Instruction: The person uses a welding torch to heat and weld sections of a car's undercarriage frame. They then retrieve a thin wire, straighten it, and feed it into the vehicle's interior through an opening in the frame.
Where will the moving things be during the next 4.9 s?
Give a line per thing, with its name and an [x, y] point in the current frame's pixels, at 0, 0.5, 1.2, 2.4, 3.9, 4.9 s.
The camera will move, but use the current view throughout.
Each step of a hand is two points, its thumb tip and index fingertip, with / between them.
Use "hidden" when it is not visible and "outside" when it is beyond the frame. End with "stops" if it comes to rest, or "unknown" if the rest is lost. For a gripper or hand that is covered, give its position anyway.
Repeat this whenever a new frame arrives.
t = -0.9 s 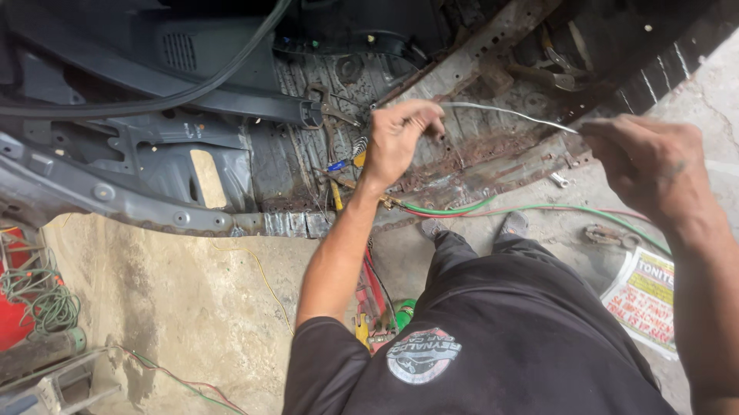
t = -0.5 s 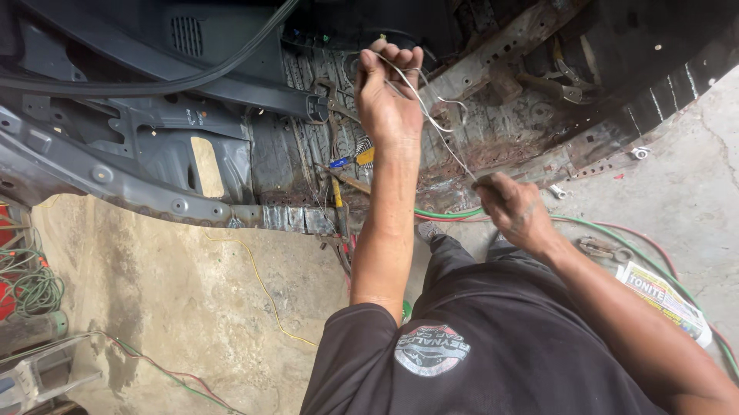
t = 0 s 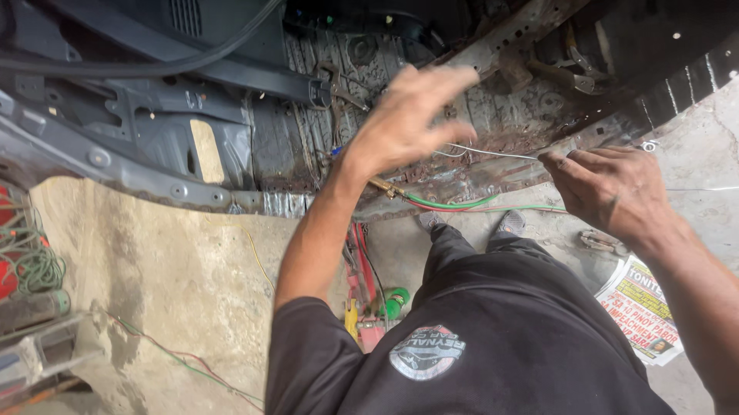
thin silver wire: [497, 154] [533, 110] [469, 120] [487, 140] hidden hidden
brass welding torch: [379, 183] [379, 183] [379, 183] [379, 183] [379, 183] [330, 170]
left hand: [461, 127]/[461, 77] [447, 96]/[458, 102] [382, 61]/[394, 44] [404, 126]/[414, 126] [343, 184]/[343, 180] [337, 148]/[331, 144]
right hand: [553, 169]/[548, 157] [581, 151]/[574, 144] [525, 174]/[519, 162] [564, 174]/[559, 168] unknown

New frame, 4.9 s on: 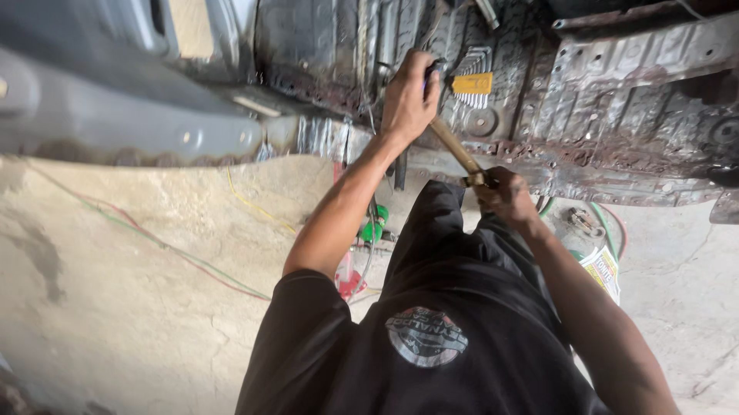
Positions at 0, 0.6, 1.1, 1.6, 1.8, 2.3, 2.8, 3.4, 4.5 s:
brass welding torch: [450, 143] [524, 195] [527, 206] [529, 207] [535, 209] [556, 248] [579, 266] [572, 278] [563, 238]
blue lighter: [430, 78] [510, 252] [532, 269] [533, 262] [535, 260] [438, 235] [436, 234] [433, 243] [469, 139]
left hand: [435, 72]/[431, 63] [526, 252]/[526, 247] [548, 261]/[543, 253] [551, 255]/[548, 252] [549, 251]/[546, 250] [447, 228]/[447, 212] [424, 234]/[430, 205] [420, 233]/[440, 234] [481, 131]/[477, 108]
right hand: [479, 182]/[474, 184] [567, 272]/[554, 231] [564, 276]/[561, 226] [566, 280]/[564, 227] [566, 278]/[566, 228] [617, 307]/[598, 276] [661, 331]/[649, 293] [645, 334]/[628, 291] [583, 327]/[602, 276]

